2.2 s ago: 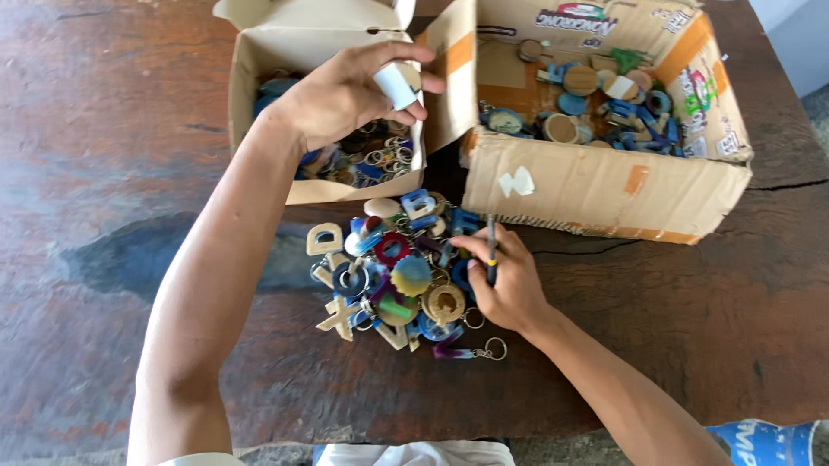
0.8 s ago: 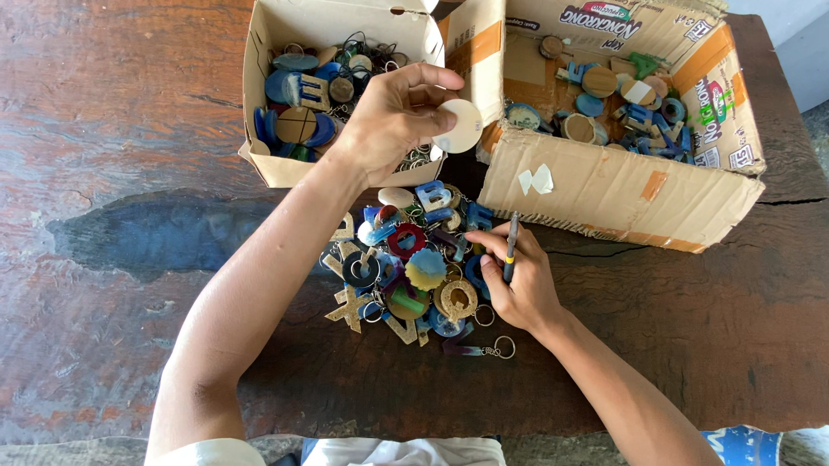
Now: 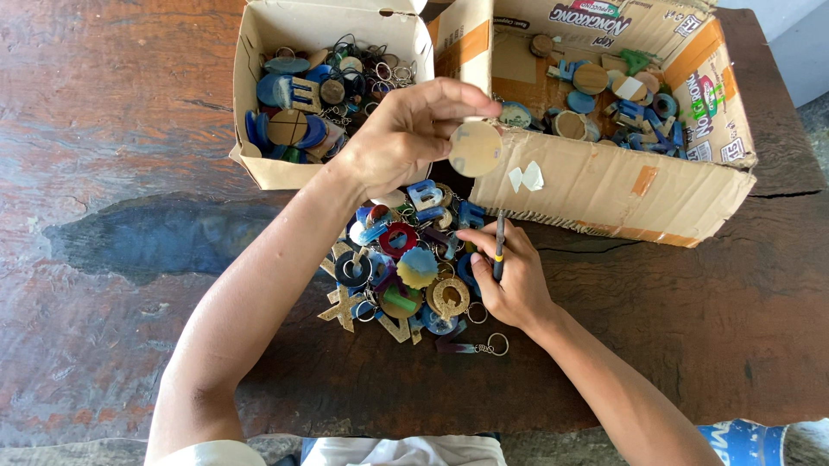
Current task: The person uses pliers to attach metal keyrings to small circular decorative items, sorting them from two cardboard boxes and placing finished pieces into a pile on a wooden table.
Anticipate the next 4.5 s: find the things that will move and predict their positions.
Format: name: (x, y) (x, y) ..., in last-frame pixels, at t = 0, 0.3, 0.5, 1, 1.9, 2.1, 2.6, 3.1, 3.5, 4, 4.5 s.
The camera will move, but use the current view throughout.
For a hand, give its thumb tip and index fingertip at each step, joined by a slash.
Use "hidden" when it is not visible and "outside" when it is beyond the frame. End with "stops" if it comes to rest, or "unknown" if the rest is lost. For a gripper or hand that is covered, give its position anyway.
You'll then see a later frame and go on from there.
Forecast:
needle-nose pliers with black and yellow handles: (499, 245) (535, 246) (549, 231) (558, 222) (516, 253) (519, 254) (513, 253) (514, 249) (523, 239) stops
round beige disc: (474, 149) (476, 189) (485, 222) (496, 218) hidden hidden (507, 118) stops
wood and dark blue resin letter charm: hidden hidden hidden hidden hidden hidden hidden hidden (646, 121) (415, 81) hidden
left hand: (445, 156)/(485, 110) (449, 174)/(502, 151) (461, 211)/(521, 197) (477, 207)/(504, 194) (504, 94)/(515, 100) (535, 111)/(542, 110) (616, 128)/(621, 140) (627, 128)/(623, 130) (642, 143)/(613, 123) (424, 92)/(429, 98) (375, 113)/(379, 115)
right hand: (475, 257)/(462, 234) (492, 249)/(482, 219) (501, 240)/(493, 252) (513, 225)/(504, 256) (486, 265)/(466, 258) (493, 264)/(471, 256) (491, 261)/(470, 262) (492, 257)/(482, 267) (496, 247)/(467, 239) (487, 255)/(463, 245) (487, 250)/(463, 245)

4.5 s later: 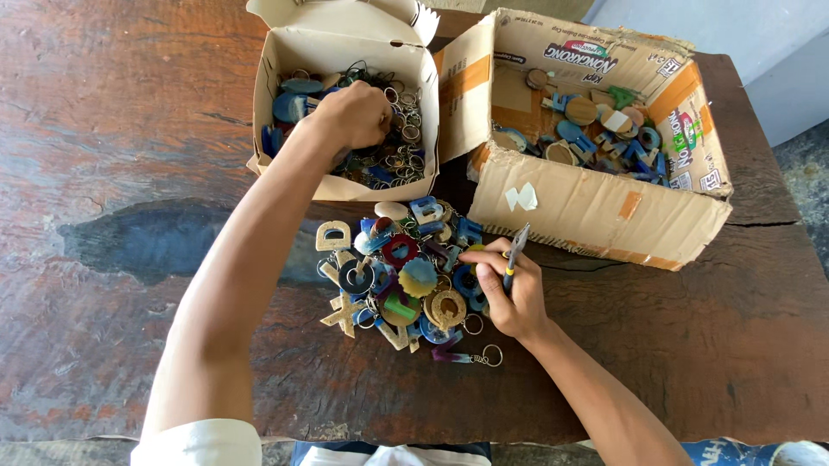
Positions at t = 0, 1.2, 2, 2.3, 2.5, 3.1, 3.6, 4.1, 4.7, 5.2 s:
needle-nose pliers with black and yellow handles: (514, 258) (567, 251) (570, 247) (572, 250) (554, 254) (497, 265) (502, 270) (504, 274) (502, 272) (514, 265)
wood and dark blue resin letter charm: hidden (480, 205) (473, 232) (479, 241) (476, 236) (470, 220) (472, 225) (480, 233) (483, 245) (492, 232)
metal keyring with chain: hidden (502, 246) (494, 256) (499, 261) (499, 249) (491, 259) (483, 268) (494, 259) (489, 264) (499, 259)
left hand: (380, 132)/(384, 134) (502, 228)/(511, 232) (490, 244)/(488, 247) (495, 249)/(495, 245) (495, 248)/(497, 247) (492, 241)/(494, 237) (495, 242)/(502, 241) (489, 245)/(511, 225) (492, 257)/(506, 231) (504, 242)/(513, 227)
right hand: (484, 262)/(461, 258) (500, 262)/(490, 256) (503, 253)/(497, 249) (504, 249)/(500, 245) (500, 251)/(493, 236) (477, 279)/(465, 266) (491, 278)/(473, 292) (484, 288)/(470, 303) (484, 288)/(469, 303) (502, 267)/(496, 278)

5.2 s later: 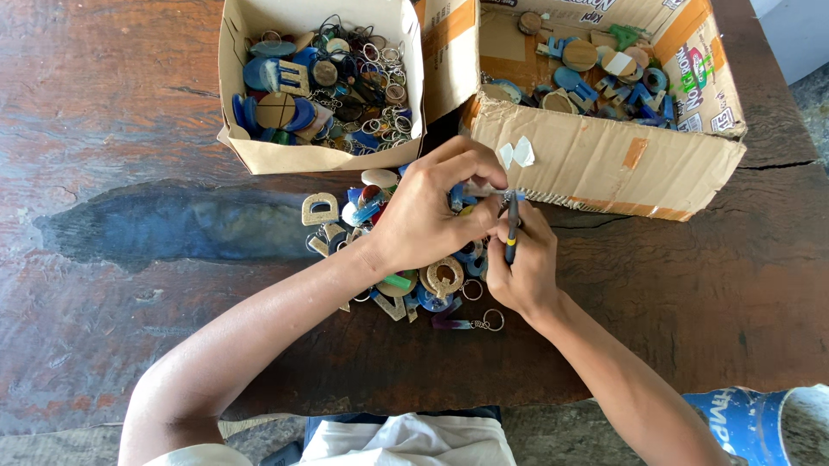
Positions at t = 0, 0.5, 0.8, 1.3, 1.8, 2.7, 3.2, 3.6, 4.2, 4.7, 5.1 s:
needle-nose pliers with black and yellow handles: (512, 227) (510, 223) (504, 230) (508, 225) (507, 227) (508, 226) (580, 223) (581, 228) (596, 225) (547, 215) (517, 209)
wood and dark blue resin letter charm: (484, 192) (502, 204) (503, 211) (506, 205) (504, 210) (506, 212) (511, 219) (501, 221) (482, 224) (479, 207) (473, 202)
metal keyring with chain: (494, 220) (493, 224) (493, 226) (493, 230) (489, 232) (490, 234) (491, 240) (493, 240) (501, 219) (496, 200) (496, 199)
left hand: (498, 201)/(507, 184) (499, 205)/(500, 196) (491, 218)/(495, 209) (487, 213)/(493, 204) (492, 216)/(489, 208) (489, 220)/(488, 216) (491, 221)/(486, 220) (493, 227)/(486, 221) (498, 223)/(505, 210) (493, 202)/(499, 186) (495, 197)/(504, 179)
right hand: (499, 229)/(494, 242) (500, 217)/(507, 238) (490, 216)/(498, 236) (495, 229)/(496, 219) (499, 237)/(498, 213) (506, 236)/(510, 227) (507, 228)/(508, 225) (497, 231)/(503, 225) (511, 221)/(515, 220) (520, 217)/(517, 168) (517, 236)/(507, 177)

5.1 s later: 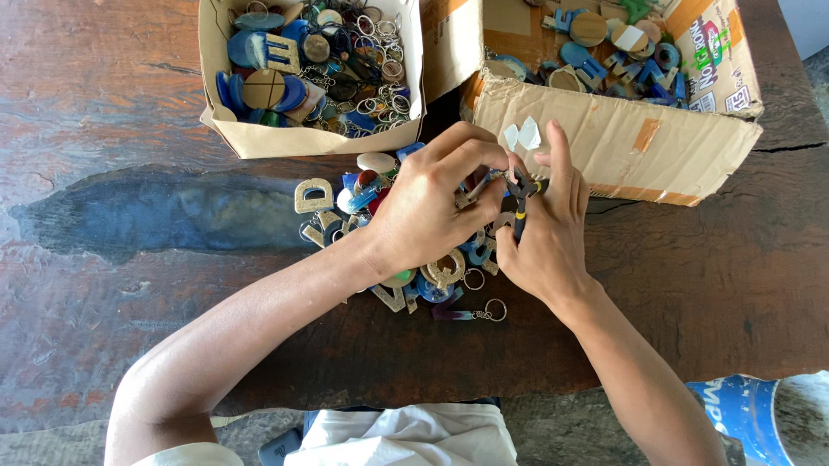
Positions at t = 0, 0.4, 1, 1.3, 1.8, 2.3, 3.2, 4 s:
needle-nose pliers with black and yellow handles: (522, 194) (523, 198) (516, 203) (515, 202) (524, 194) (480, 198) hidden (483, 197)
wood and dark blue resin letter charm: (477, 188) (481, 193) (477, 185) (470, 184) (451, 189) (436, 193) stops
left hand: (501, 182)/(510, 163) (503, 186)/(516, 167) (495, 178)/(510, 160) (494, 174)/(508, 159) (457, 200)/(460, 198) (535, 118)/(534, 110) (642, 93)/(677, 70) unknown
right hand: (521, 222)/(512, 160) (522, 224)/(513, 162) (521, 228)/(500, 221) (505, 237)/(487, 234) (502, 227)/(481, 194) (475, 225)/(459, 197) (479, 218)/(489, 218) (473, 214)/(465, 190)

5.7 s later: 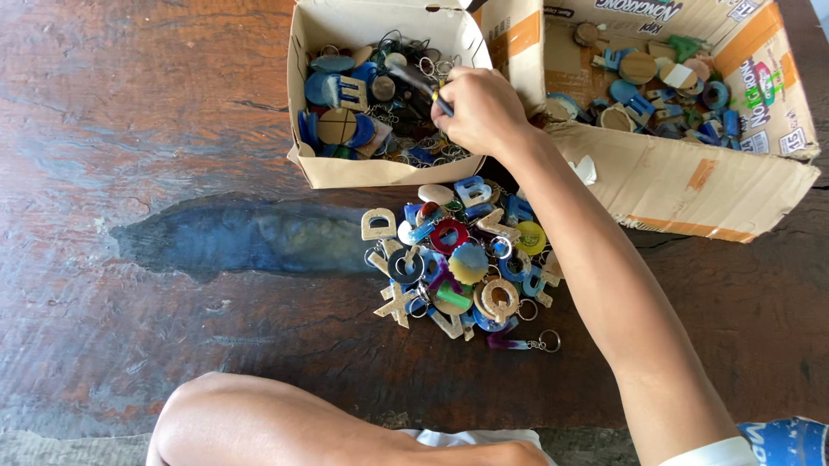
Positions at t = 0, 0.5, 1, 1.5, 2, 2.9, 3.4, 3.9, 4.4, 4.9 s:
needle-nose pliers with black and yellow handles: (425, 88) (517, 60) (595, 171) (594, 185) (539, 241) (534, 248) (537, 263) (543, 266) (526, 293) (530, 300)
blue and white resin letter charm: hidden (499, 440) (484, 228) (480, 240) (462, 217) (478, 237) (483, 251) (472, 264) (518, 267) (524, 265)
metal keyring with chain: hidden (462, 135) (517, 249) (521, 257) (512, 244) (510, 247) (517, 254) (514, 250) (499, 280) (512, 269)
right hand: (435, 115)/(446, 119) (469, 115)/(470, 119) (531, 239)/(531, 229) (513, 245)/(523, 238) (532, 262)/(516, 222) (547, 266)/(532, 265) (543, 273)/(520, 277) (543, 274)/(524, 285) (521, 307)/(508, 327) (525, 322)/(515, 336)

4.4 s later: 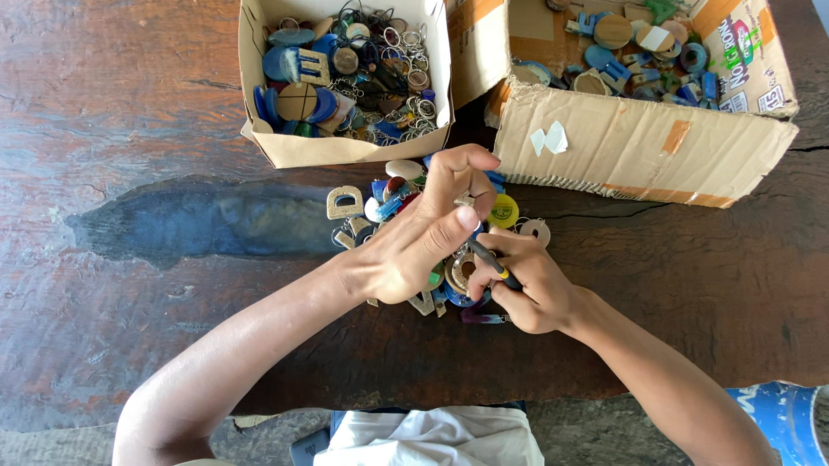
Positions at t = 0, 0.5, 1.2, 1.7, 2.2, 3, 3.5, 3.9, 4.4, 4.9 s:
needle-nose pliers with black and yellow handles: (494, 264) (498, 270) (514, 226) (504, 226) (507, 229) (508, 236) (562, 190) (566, 181) (554, 182) (549, 177)
blue and white resin letter charm: (474, 233) (475, 227) (472, 206) (456, 212) (465, 220) (463, 223) (476, 230) stops
metal keyring with chain: (466, 252) (477, 239) (495, 218) (484, 227) (486, 232) (489, 231) hidden hidden hidden hidden
left hand: (472, 214)/(497, 163) (475, 237)/(496, 175) (483, 209)/(487, 203) (460, 209)/(490, 207) (475, 212)/(483, 212) (476, 215)/(479, 215) (447, 179)/(453, 180) (381, 82)/(396, 89) (403, 94)/(422, 83) (432, 29)/(440, 44)
right hand: (489, 278)/(476, 299) (493, 293)/(484, 308) (516, 232)/(528, 247) (502, 233)/(488, 184) (511, 227)/(492, 184) (506, 238)/(497, 244) (538, 211)/(514, 168) (534, 200)/(520, 165) (525, 198)/(512, 170) (517, 190)/(507, 169)

